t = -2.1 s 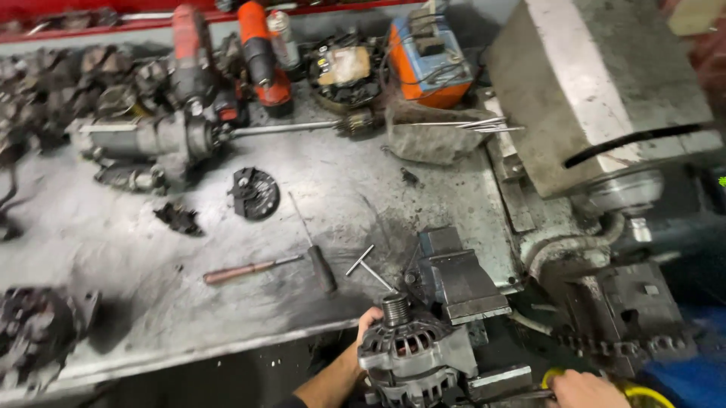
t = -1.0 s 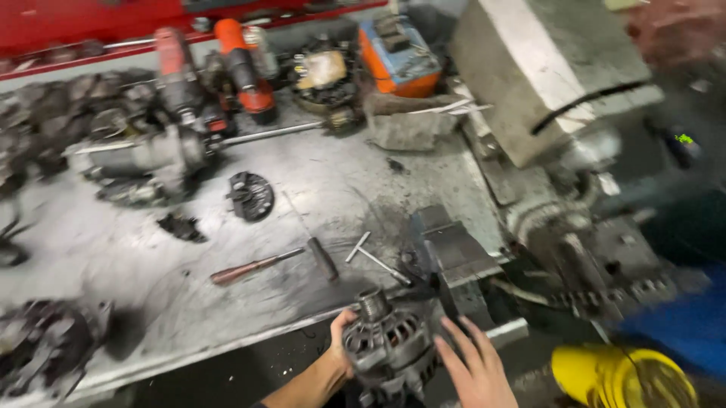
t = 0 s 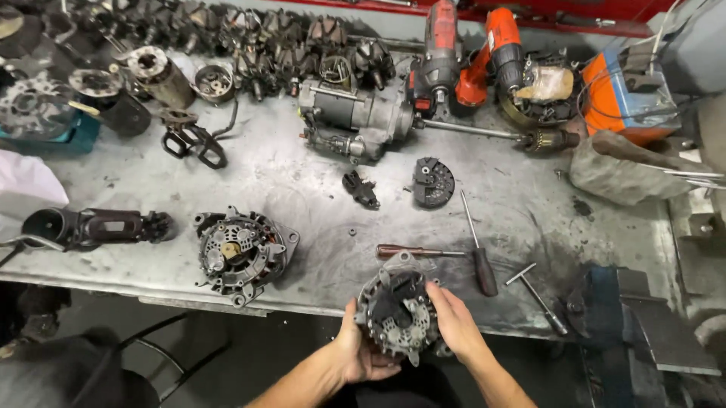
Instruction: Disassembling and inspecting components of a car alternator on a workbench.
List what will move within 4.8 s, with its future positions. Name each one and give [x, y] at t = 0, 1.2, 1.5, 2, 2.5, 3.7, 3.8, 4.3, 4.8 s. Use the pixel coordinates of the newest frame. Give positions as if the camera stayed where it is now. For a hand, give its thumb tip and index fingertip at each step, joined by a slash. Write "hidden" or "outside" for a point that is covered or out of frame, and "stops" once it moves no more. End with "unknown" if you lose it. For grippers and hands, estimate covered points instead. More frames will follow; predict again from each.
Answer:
alternator with black regulator: [399, 311] [404, 296] [407, 297] [407, 300] [404, 301] [408, 303] [408, 302] [413, 302] [402, 296]
screwdriver with reddish-brown wooden handle: [417, 252] [512, 188] [559, 217] [430, 242] [415, 248] [509, 280] [503, 276] [489, 283] [489, 291]
left hand: [354, 297]/[399, 327] [393, 306]/[388, 256] [405, 294]/[404, 249] [403, 274]/[398, 251] [404, 275]/[400, 250] [435, 312]/[445, 260] [438, 309]/[445, 267] [443, 304]/[445, 265] [396, 297]/[392, 246]
right hand: [433, 285]/[421, 289] [499, 209]/[493, 199] [524, 206]/[534, 188] [489, 208]/[451, 243] [473, 222]/[450, 249] [579, 260]/[568, 258] [570, 263]/[552, 268] [543, 267]/[533, 280] [514, 299]/[516, 272]

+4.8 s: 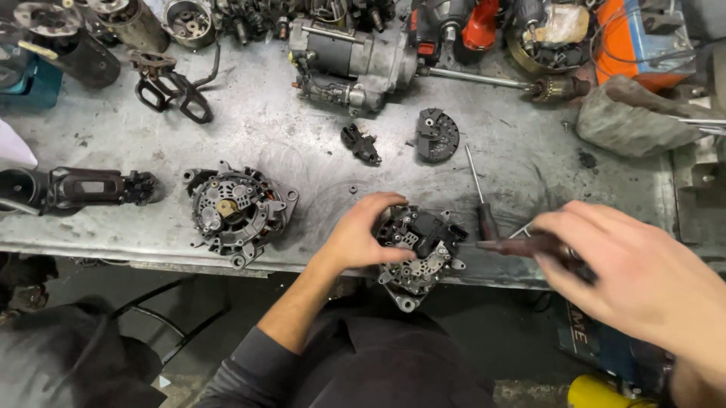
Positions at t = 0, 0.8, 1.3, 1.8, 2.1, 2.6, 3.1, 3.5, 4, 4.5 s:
screwdriver with reddish-brown wooden handle: [524, 246] [495, 205] [456, 178] [452, 175] [441, 164] [438, 189] [451, 205] [449, 211] [462, 213] [463, 209]
left hand: [411, 254]/[406, 201] [424, 235]/[426, 208] [428, 235]/[431, 208] [428, 233]/[429, 206] [428, 232]/[430, 205] [426, 235]/[431, 208] [426, 238]/[432, 211] [426, 237]/[430, 211] [424, 239]/[430, 212] [428, 237]/[436, 211]
right hand: [548, 253]/[551, 225] [552, 173]/[542, 182] [505, 148]/[495, 169] [511, 151]/[502, 172] [478, 159]/[471, 163] [462, 224]/[443, 177] [487, 245]/[454, 196] [489, 248]/[468, 201] [479, 245]/[508, 215] [494, 225]/[489, 198]

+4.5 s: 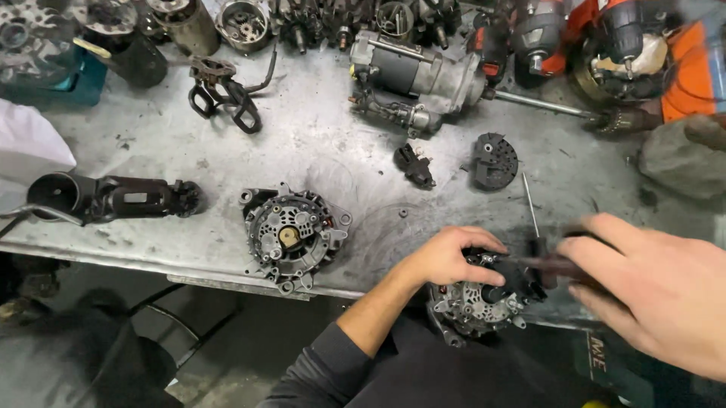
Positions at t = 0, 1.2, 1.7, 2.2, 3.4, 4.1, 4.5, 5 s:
alternator with black regulator: [479, 297] [484, 296] [486, 296] [489, 299] [494, 304] [488, 293] stops
screwdriver with reddish-brown wooden handle: [547, 265] [567, 271] [570, 269] [569, 276] [593, 282] [589, 270] [596, 261] [587, 274]
left hand: [497, 285]/[504, 255] [505, 288]/[512, 260] [504, 288]/[513, 262] [505, 288]/[514, 262] [521, 293]/[521, 263] [518, 281]/[518, 252] [527, 269]/[520, 258] [526, 282]/[519, 258]
right hand: [586, 290]/[579, 257] [618, 316]/[593, 271] [619, 320]/[591, 267] [598, 321]/[606, 274] [614, 298]/[623, 276] [665, 305]/[623, 263] [613, 271]/[622, 245] [627, 299]/[633, 277]

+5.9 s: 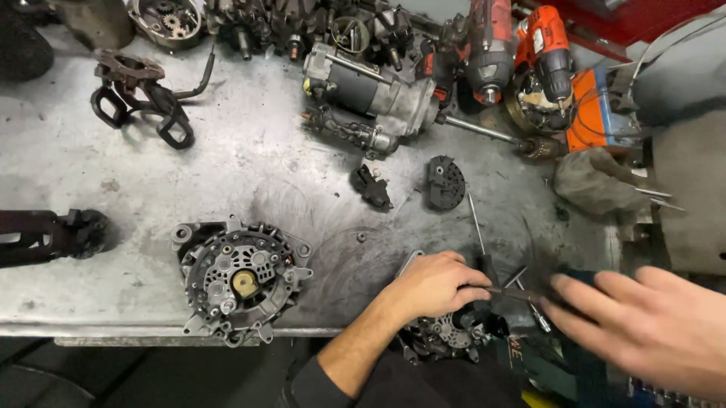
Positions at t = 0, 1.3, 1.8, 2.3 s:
screwdriver with reddish-brown wooden handle: [539, 299] [552, 306] [560, 311] [575, 312]
right hand: [589, 334]/[548, 289] [612, 336]/[568, 305] [622, 347]/[576, 304] [596, 330]/[575, 290]

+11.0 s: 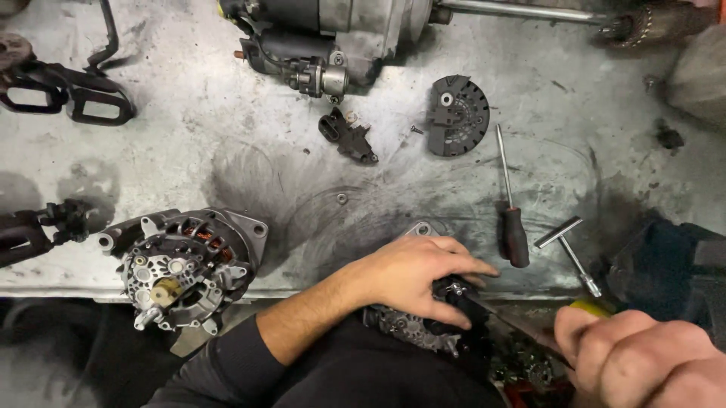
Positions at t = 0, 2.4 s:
alternator with black regulator: [425, 306] [419, 226]
left hand: [463, 329]/[496, 270] [486, 337]/[519, 287]
right hand: [572, 317]/[656, 341] [535, 362]/[525, 377]

